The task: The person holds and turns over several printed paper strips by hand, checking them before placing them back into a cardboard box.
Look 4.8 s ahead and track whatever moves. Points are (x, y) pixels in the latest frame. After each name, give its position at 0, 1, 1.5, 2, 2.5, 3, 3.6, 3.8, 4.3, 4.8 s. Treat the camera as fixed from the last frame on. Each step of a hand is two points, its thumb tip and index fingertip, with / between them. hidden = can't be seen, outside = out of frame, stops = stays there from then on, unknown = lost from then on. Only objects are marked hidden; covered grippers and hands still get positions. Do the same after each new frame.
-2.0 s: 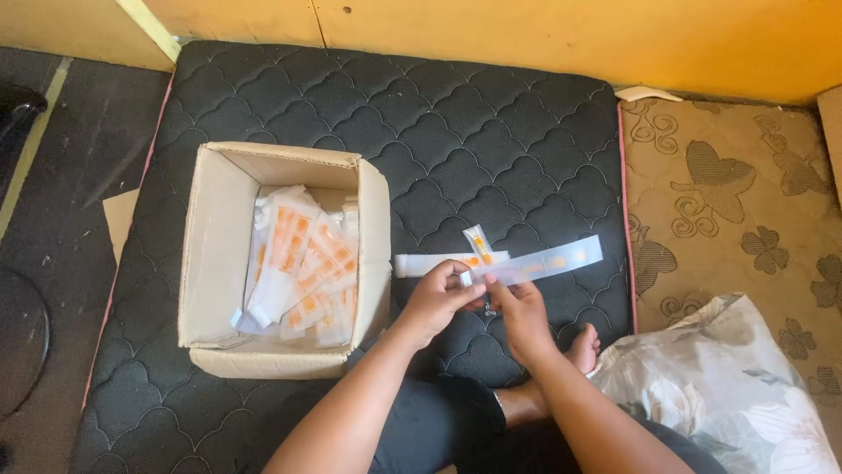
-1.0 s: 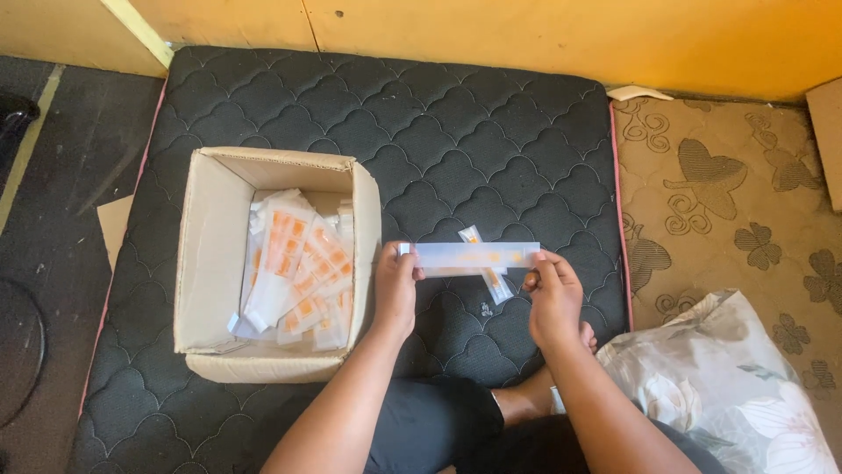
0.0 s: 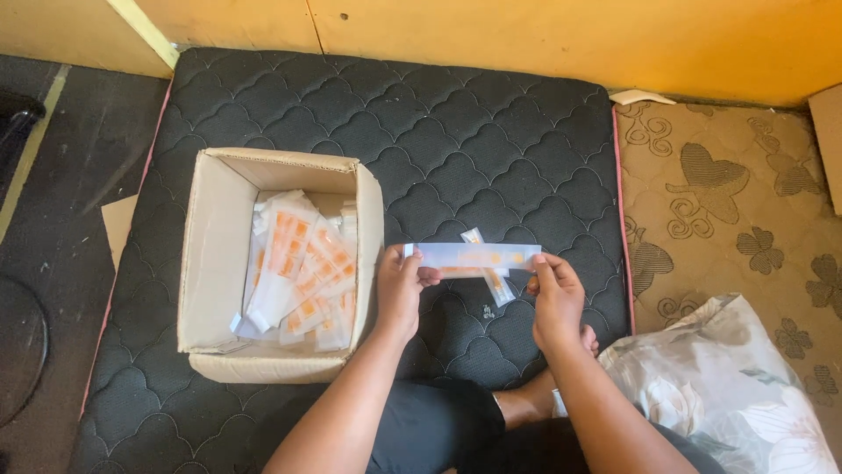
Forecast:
translucent strip with orange print: (472, 257) (496, 278) (480, 273) (456, 263) (454, 262) (454, 261) (454, 262) (455, 262) (467, 277) (479, 283)
left hand: (419, 253)/(422, 251) (462, 280)/(445, 247) (444, 279)/(436, 275) (418, 265)/(410, 269) (415, 263)/(407, 267) (413, 262)/(406, 269) (411, 262)/(407, 268) (411, 260)/(408, 267) (465, 273)/(463, 274) (471, 278)/(472, 284)
right hand: (539, 260)/(536, 257) (476, 288)/(482, 284) (478, 282)/(485, 281) (515, 267)/(511, 260) (526, 264)/(518, 260) (526, 264)/(517, 260) (527, 264)/(517, 261) (527, 263)/(518, 260) (478, 290)/(478, 282) (482, 281)/(486, 302)

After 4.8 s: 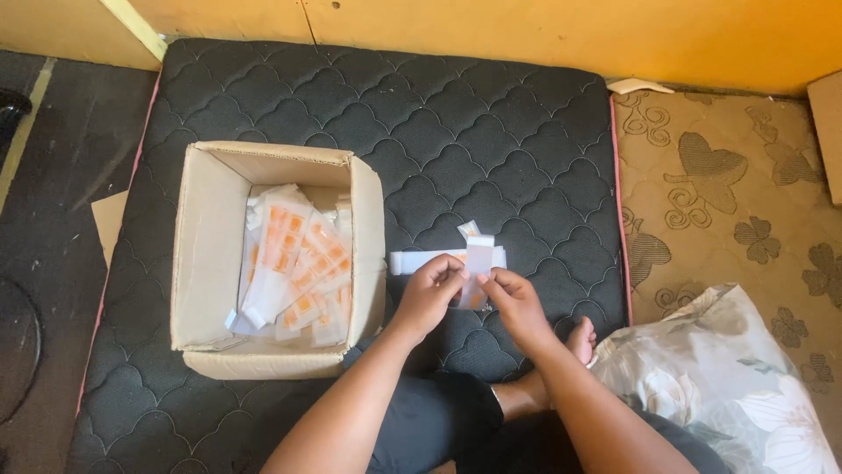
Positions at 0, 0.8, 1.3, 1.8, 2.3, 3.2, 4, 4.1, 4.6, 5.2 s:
translucent strip with orange print: (476, 276) (439, 278) (439, 278) (440, 278) (442, 278) (476, 274) (483, 253) (477, 253) stops
left hand: (467, 272)/(468, 277) (428, 243)/(431, 246) (429, 243)/(433, 246) (431, 243)/(436, 248) (431, 244)/(435, 249) (450, 250)/(453, 259) (419, 254)/(431, 259) (414, 250)/(427, 254) (408, 247)/(422, 251) (403, 248)/(419, 252)
right hand: (479, 274)/(483, 296) (441, 347)/(440, 340) (444, 348)/(442, 342) (444, 350)/(443, 343) (444, 351)/(443, 344) (471, 281)/(476, 305) (516, 256)/(501, 261) (526, 253)/(512, 257) (534, 254)/(523, 259) (533, 253)/(522, 259)

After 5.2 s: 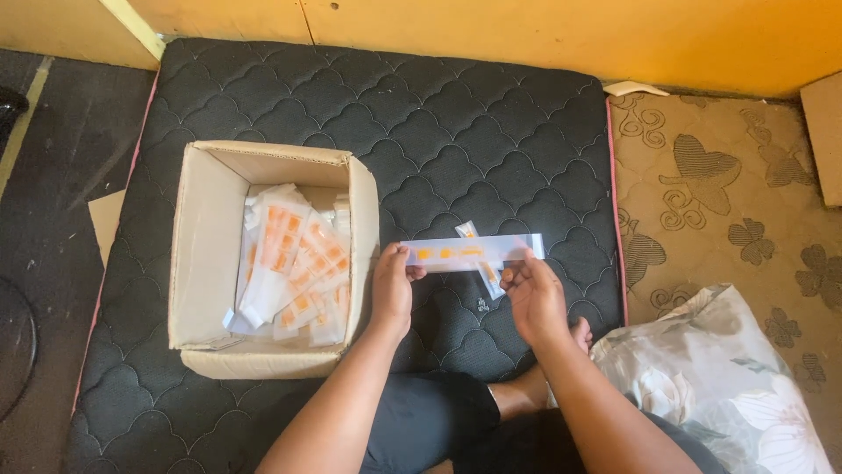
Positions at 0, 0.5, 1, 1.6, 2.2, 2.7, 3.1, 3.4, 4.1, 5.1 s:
translucent strip with orange print: (471, 253) (471, 253) (470, 252) (470, 251) (468, 252) (460, 258) (464, 288) (472, 292) (451, 314) (438, 317)
left hand: (401, 248)/(417, 252) (400, 246)/(415, 249) (399, 247)/(415, 250) (397, 246)/(414, 247) (397, 245)/(409, 244) (401, 241)/(410, 243) (463, 275)/(458, 296) (457, 266)/(459, 280) (437, 250)/(442, 260) (423, 246)/(426, 253)
right hand: (531, 253)/(519, 260) (529, 252)/(515, 258) (530, 252)/(516, 258) (528, 252)/(517, 260) (525, 254)/(519, 262) (509, 265)/(521, 246) (471, 289)/(467, 299) (482, 279)/(476, 295) (449, 308)/(451, 311) (440, 358)/(439, 357)

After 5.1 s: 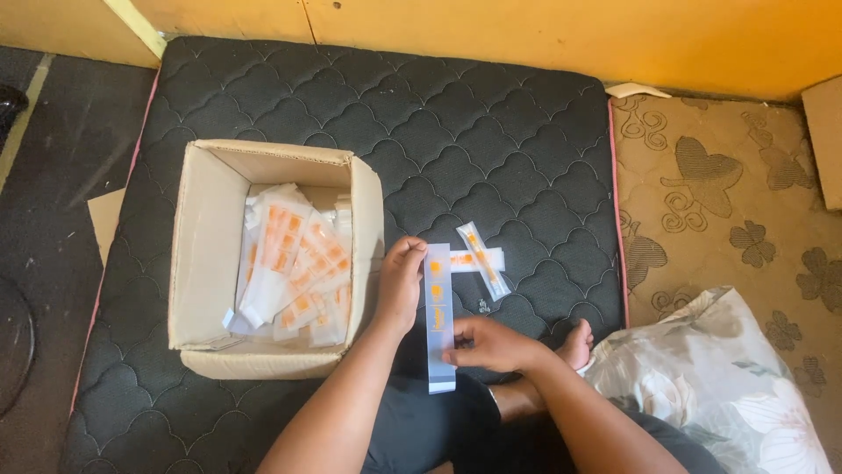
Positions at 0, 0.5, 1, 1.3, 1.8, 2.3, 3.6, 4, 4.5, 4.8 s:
translucent strip with orange print: (439, 317) (441, 319) (441, 319) (441, 320) (441, 320) (455, 298) (469, 253) stops
left hand: (425, 246)/(428, 253) (426, 246)/(429, 256) (426, 248)/(427, 258) (427, 248)/(428, 258) (427, 249)/(428, 259) (424, 242)/(438, 242) (421, 258)/(416, 251) (416, 254)/(410, 247) stops
right hand: (441, 358)/(441, 357) (444, 358)/(440, 356) (444, 360)/(441, 358) (445, 360)/(442, 358) (446, 361)/(442, 358) (445, 322)/(443, 319) (534, 257)/(528, 255) stops

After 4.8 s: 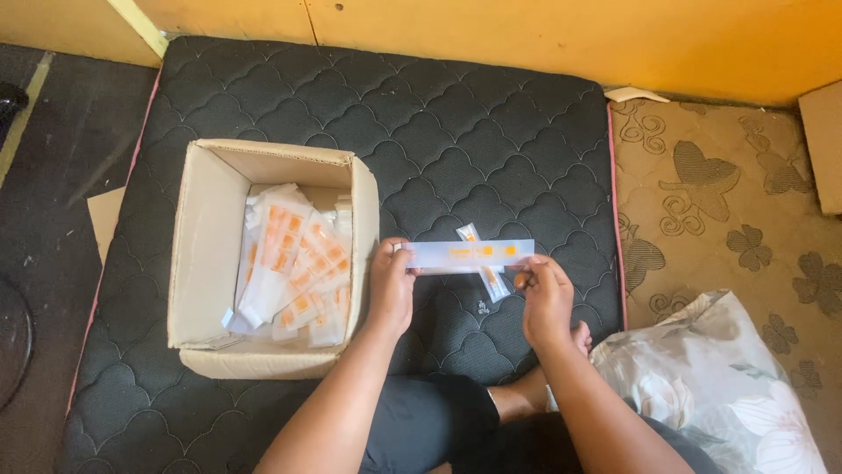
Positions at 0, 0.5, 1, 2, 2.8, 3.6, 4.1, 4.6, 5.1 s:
translucent strip with orange print: (464, 254) (465, 254) (464, 254) (466, 253) (447, 261) (473, 277) (443, 285) (435, 278) (437, 280)
left hand: (414, 251)/(409, 245) (415, 251)/(408, 245) (415, 251)/(409, 244) (418, 248)/(412, 242) (431, 244)/(424, 240) (465, 279)/(464, 279) (431, 248)/(434, 248) (424, 240)/(427, 239) (424, 241)/(427, 242)
right hand: (533, 261)/(525, 262) (533, 261)/(527, 261) (533, 263)/(526, 262) (532, 262)/(527, 262) (513, 263)/(526, 240) (474, 281)/(476, 289) (443, 327)/(446, 320) (444, 349)/(443, 339) (446, 350)/(444, 342)

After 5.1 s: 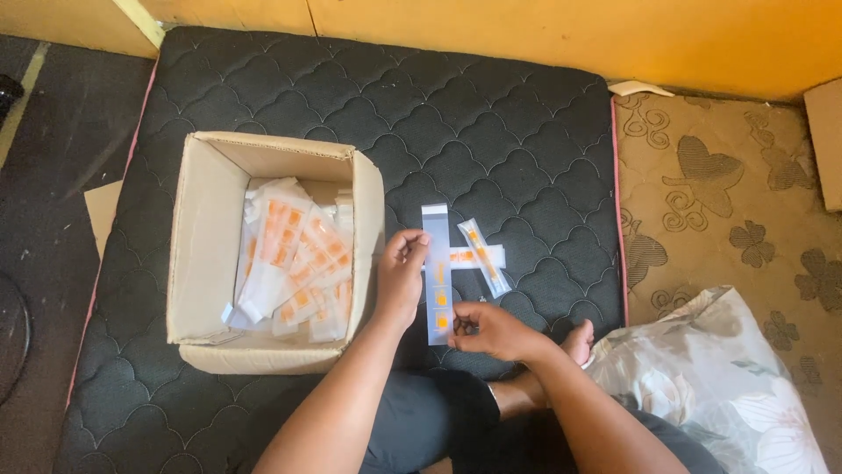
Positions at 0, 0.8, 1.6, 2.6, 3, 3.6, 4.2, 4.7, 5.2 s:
translucent strip with orange print: (438, 275) (439, 276) (442, 276) (499, 258) (492, 245) (486, 242) stops
left hand: (425, 236)/(429, 237) (429, 237)/(432, 236) (434, 239)/(438, 236) (462, 268)/(458, 264) (423, 257)/(422, 251) (416, 249)/(416, 246) (415, 245)/(413, 245) stops
right hand: (447, 346)/(446, 338) (447, 348)/(446, 339) (435, 332)/(433, 331) (484, 271)/(483, 279) (533, 250)/(528, 250) (550, 244)/(543, 241) (547, 245)/(540, 242) stops

